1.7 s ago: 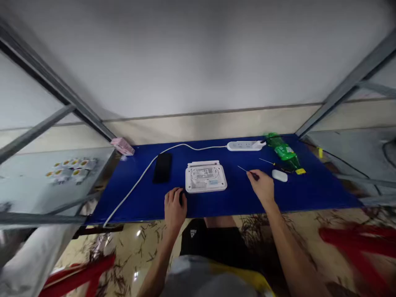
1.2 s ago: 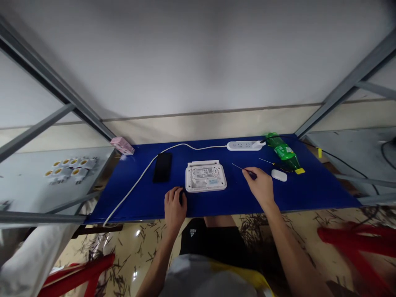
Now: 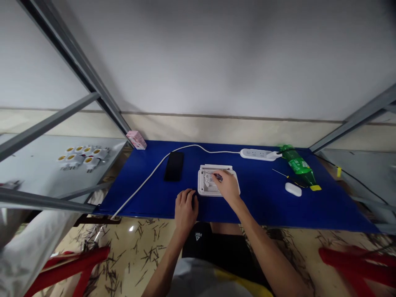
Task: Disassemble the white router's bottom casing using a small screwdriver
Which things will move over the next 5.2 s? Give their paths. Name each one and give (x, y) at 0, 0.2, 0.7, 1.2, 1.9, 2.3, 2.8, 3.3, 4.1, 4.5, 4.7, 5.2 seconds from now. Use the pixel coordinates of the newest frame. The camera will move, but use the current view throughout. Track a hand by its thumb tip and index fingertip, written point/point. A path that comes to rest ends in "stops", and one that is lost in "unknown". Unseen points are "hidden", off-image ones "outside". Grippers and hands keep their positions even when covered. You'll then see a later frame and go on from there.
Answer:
small screwdriver with dark red and blue handle: (215, 176) (216, 176) (236, 182) (256, 198) (255, 197) (255, 197) (255, 197) (255, 196) (255, 201) (252, 199) stops
right hand: (211, 174)/(211, 176) (213, 173)/(213, 176) (231, 179)/(230, 181) (252, 194)/(250, 195) (251, 193)/(249, 194) (251, 194)/(249, 194) (250, 194)/(248, 195) (252, 195)/(250, 194) (250, 197)/(249, 202) (248, 201)/(249, 198) (249, 201)/(250, 201) (249, 202)/(249, 198)

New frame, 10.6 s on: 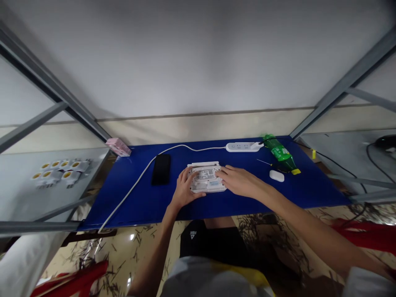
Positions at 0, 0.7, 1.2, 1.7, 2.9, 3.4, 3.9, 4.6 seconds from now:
right hand: (223, 179)/(218, 179) (226, 179)/(224, 183) (224, 179)/(222, 180) (224, 181)/(220, 182) (225, 178)/(221, 179) (225, 180)/(218, 179) (226, 179)/(225, 182) (227, 179)/(227, 183)

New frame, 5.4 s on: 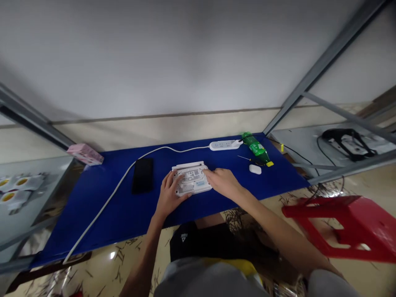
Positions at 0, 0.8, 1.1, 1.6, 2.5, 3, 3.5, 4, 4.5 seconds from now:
right hand: (210, 177)/(205, 175) (211, 178)/(202, 175) (208, 179)/(199, 177) (207, 175)/(204, 177) (208, 173)/(203, 174) (209, 177)/(206, 180) (209, 178)/(202, 178) (210, 177)/(207, 179) (209, 178)/(212, 183)

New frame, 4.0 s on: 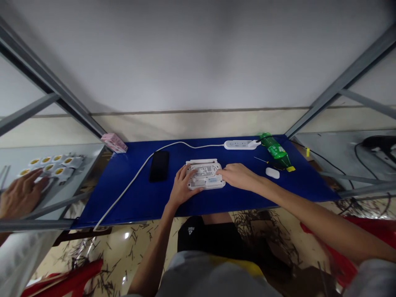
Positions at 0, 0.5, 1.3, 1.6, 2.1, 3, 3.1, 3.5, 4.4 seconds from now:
small screwdriver with dark red and blue handle: hidden hidden hidden (220, 175) (227, 171) (187, 163) stops
left hand: (201, 187)/(197, 171) (201, 188)/(197, 171) (201, 187)/(197, 171) (201, 187)/(197, 171) (201, 188)/(193, 166) (200, 186)/(189, 164) stops

